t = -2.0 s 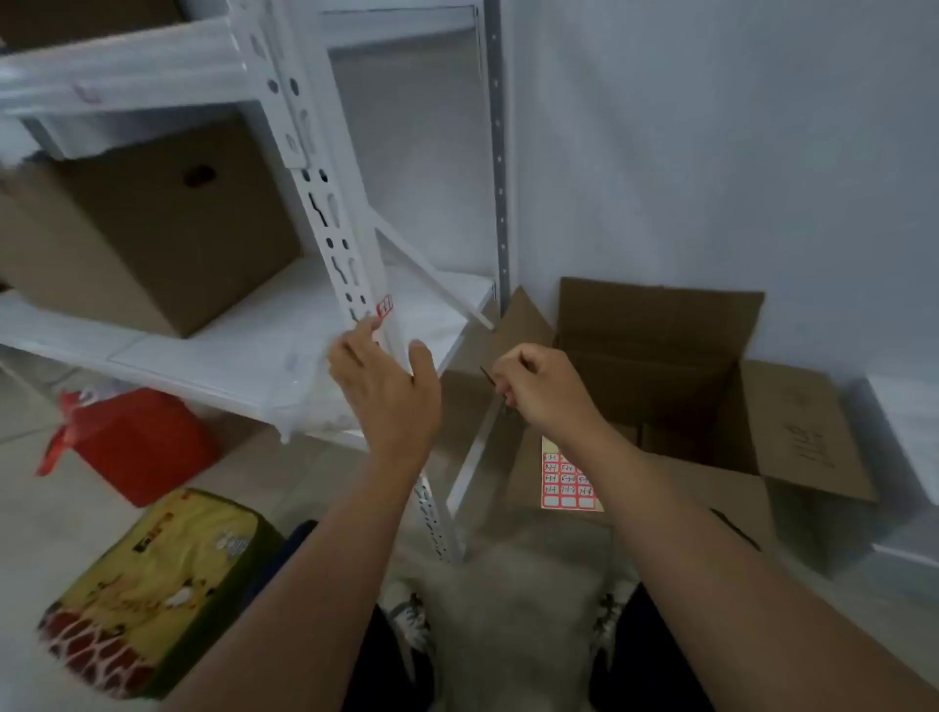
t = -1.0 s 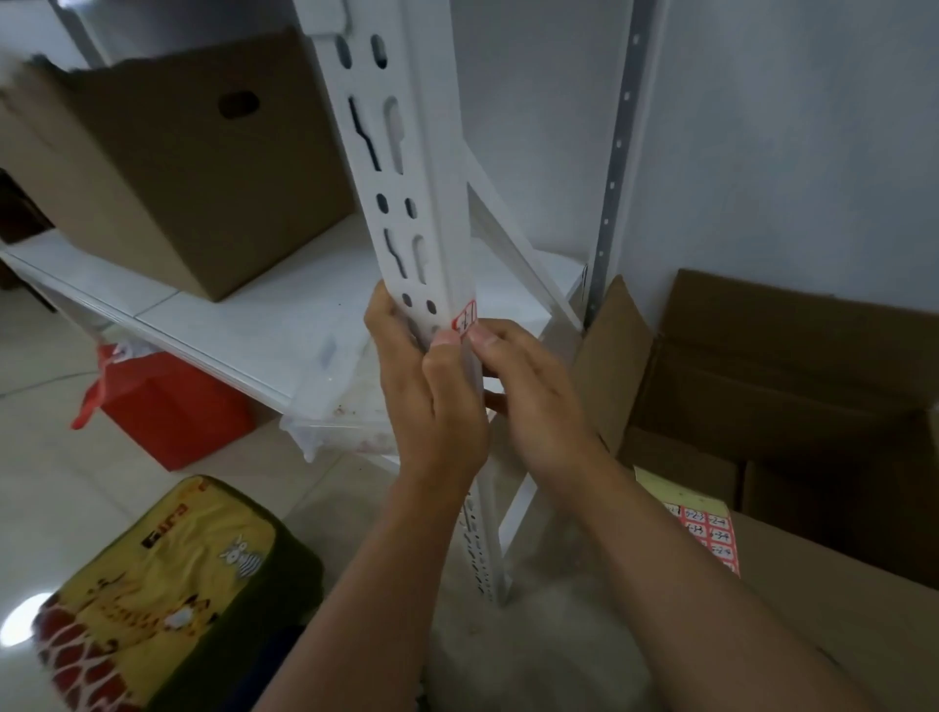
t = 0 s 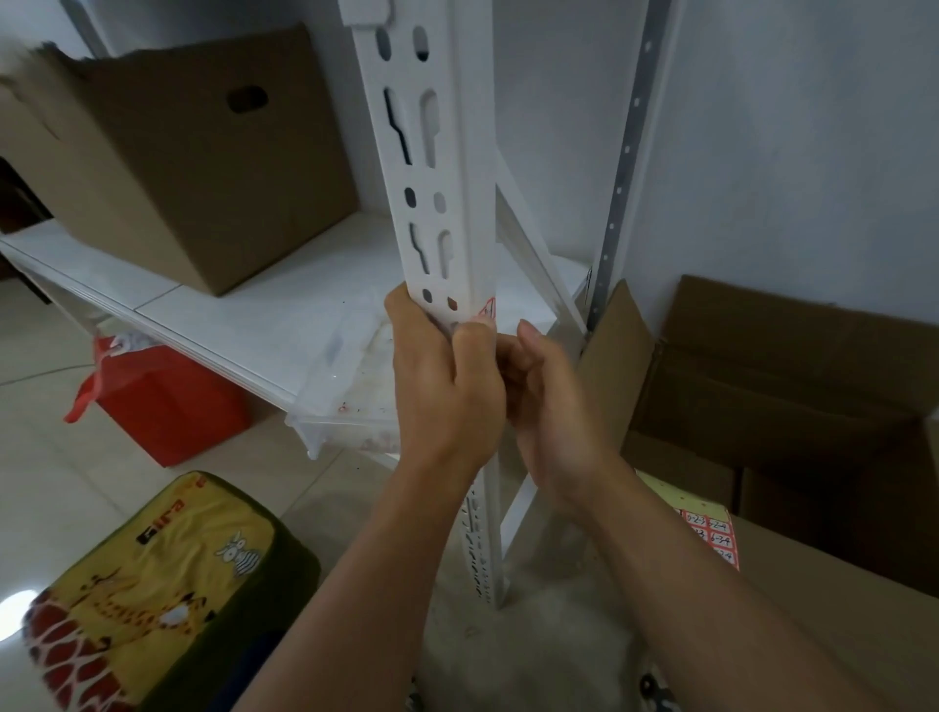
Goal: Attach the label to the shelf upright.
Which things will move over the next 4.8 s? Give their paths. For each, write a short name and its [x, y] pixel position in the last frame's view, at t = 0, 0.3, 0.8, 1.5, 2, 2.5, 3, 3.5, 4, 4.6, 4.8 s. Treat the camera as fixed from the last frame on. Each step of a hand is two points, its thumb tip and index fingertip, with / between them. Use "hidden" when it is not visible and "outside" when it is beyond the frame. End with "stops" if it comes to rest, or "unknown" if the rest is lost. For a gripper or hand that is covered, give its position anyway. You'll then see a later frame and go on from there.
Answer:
left hand: [475, 320]/[456, 300] [471, 324]/[461, 303] [474, 323]/[462, 309] [463, 336]/[425, 312] [476, 316]/[467, 330] [469, 322]/[467, 333] [433, 312]/[440, 318] [420, 337]/[431, 317] [430, 336]/[442, 329] [346, 341]/[368, 389] [361, 348]/[350, 410]
right hand: [521, 328]/[449, 340] [516, 330]/[453, 336] [514, 330]/[450, 339] [513, 329]/[447, 343] [509, 331]/[447, 338] [512, 333]/[449, 339] [507, 334]/[443, 346] [503, 339]/[447, 355] [498, 336]/[445, 349] [501, 343]/[455, 371] [499, 342]/[450, 366]

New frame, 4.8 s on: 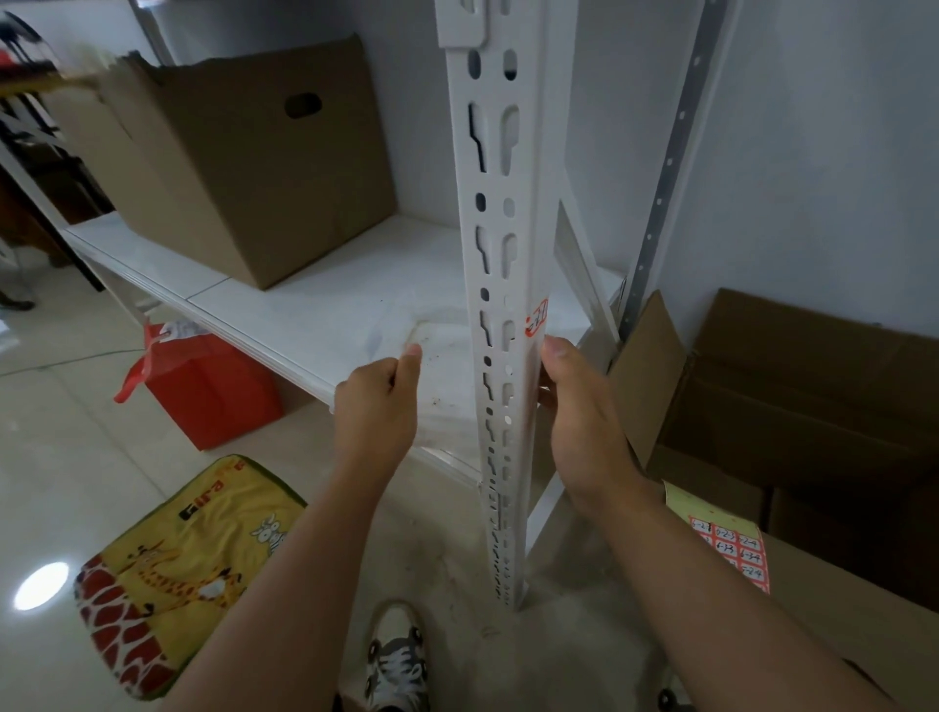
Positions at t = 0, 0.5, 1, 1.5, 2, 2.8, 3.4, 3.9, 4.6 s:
left hand: [409, 343]/[397, 401] [411, 369]/[411, 378] [430, 313]/[468, 312] [485, 315]/[520, 326] stops
right hand: [546, 342]/[496, 363] [540, 347]/[496, 371] [528, 326]/[492, 357] [527, 316]/[528, 301] [525, 315]/[515, 329] [529, 319]/[517, 332] [535, 323]/[521, 338] [532, 321]/[522, 336] [534, 325]/[521, 344]

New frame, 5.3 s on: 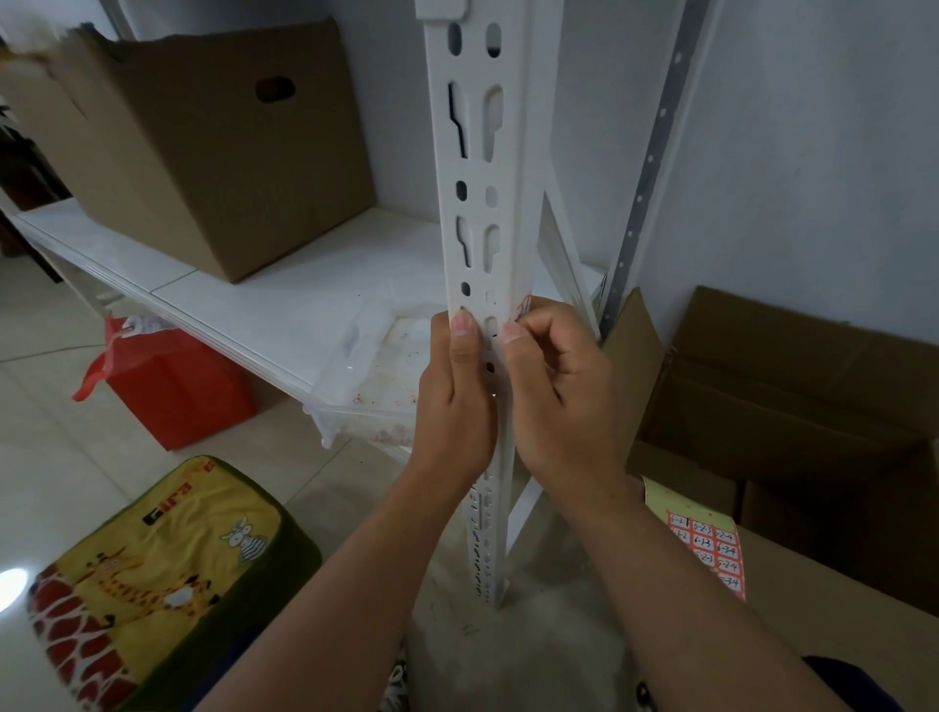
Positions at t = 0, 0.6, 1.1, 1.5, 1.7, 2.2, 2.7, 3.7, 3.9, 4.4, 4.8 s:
right hand: [511, 321]/[501, 344] [514, 324]/[500, 343] [511, 324]/[499, 347] [513, 324]/[501, 350] [512, 323]/[502, 349] [514, 324]/[502, 351] [516, 328]/[504, 359] [516, 330]/[506, 362] stops

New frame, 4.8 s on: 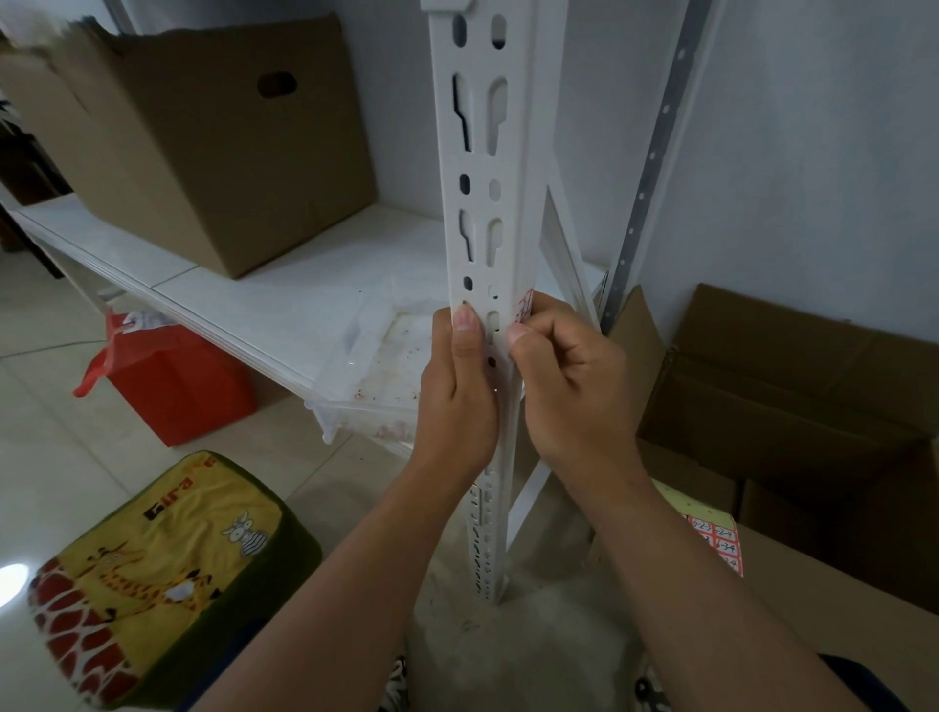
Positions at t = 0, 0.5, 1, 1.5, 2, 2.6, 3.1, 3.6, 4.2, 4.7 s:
right hand: [520, 323]/[514, 360] [523, 318]/[508, 348] [526, 314]/[503, 343] [523, 316]/[506, 354] [517, 321]/[507, 343] [520, 316]/[504, 338] [522, 326]/[518, 324] [517, 318]/[513, 333] [519, 317]/[510, 341] [515, 318]/[510, 333]

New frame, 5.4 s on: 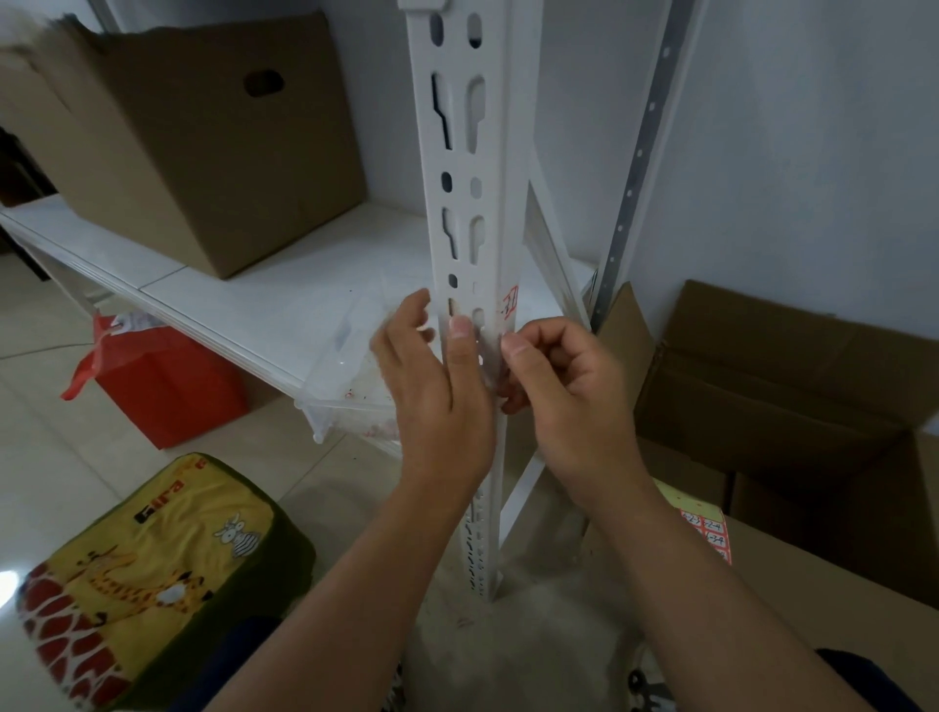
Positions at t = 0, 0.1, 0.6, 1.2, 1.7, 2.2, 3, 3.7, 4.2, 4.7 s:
left hand: [459, 317]/[445, 299] [450, 327]/[435, 301] [502, 344]/[509, 343] [449, 343]/[484, 381] [390, 314]/[426, 362] [368, 333]/[371, 377] [387, 308]/[409, 303] [514, 287]/[428, 198] [509, 297]/[430, 215] [509, 287]/[423, 217]
right hand: [507, 339]/[501, 349] [511, 337]/[504, 344] [512, 352]/[503, 365] [510, 355]/[505, 374] [524, 342]/[505, 388] [543, 337]/[513, 383] [514, 338]/[507, 333] [559, 306]/[497, 291] [557, 317]/[500, 295] [559, 317]/[500, 298]

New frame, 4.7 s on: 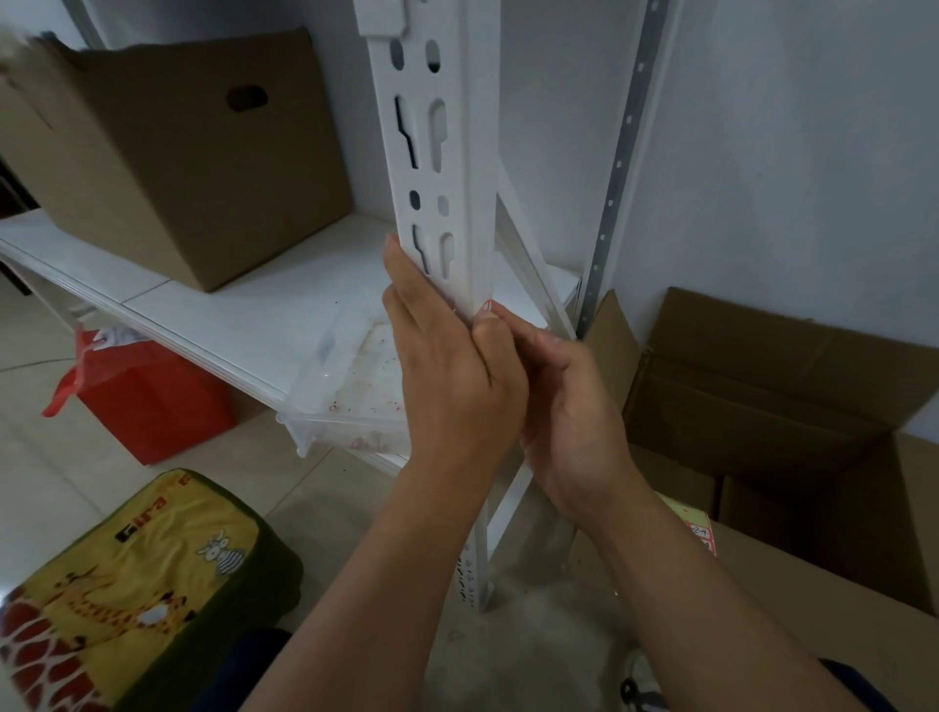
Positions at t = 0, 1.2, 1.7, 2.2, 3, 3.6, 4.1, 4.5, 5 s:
left hand: [483, 301]/[396, 233] [445, 332]/[406, 295] [488, 315]/[473, 339] [491, 307]/[474, 336] [441, 333]/[439, 331] [417, 324]/[454, 323] [408, 329]/[454, 330] [410, 332]/[458, 334] [405, 323]/[449, 325]
right hand: [533, 330]/[475, 311] [531, 330]/[468, 304] [528, 326]/[469, 305] [531, 326]/[462, 315] [493, 331]/[493, 315] [472, 336]/[485, 325] [473, 328]/[482, 327] [478, 325]/[476, 332] [482, 330]/[486, 329]

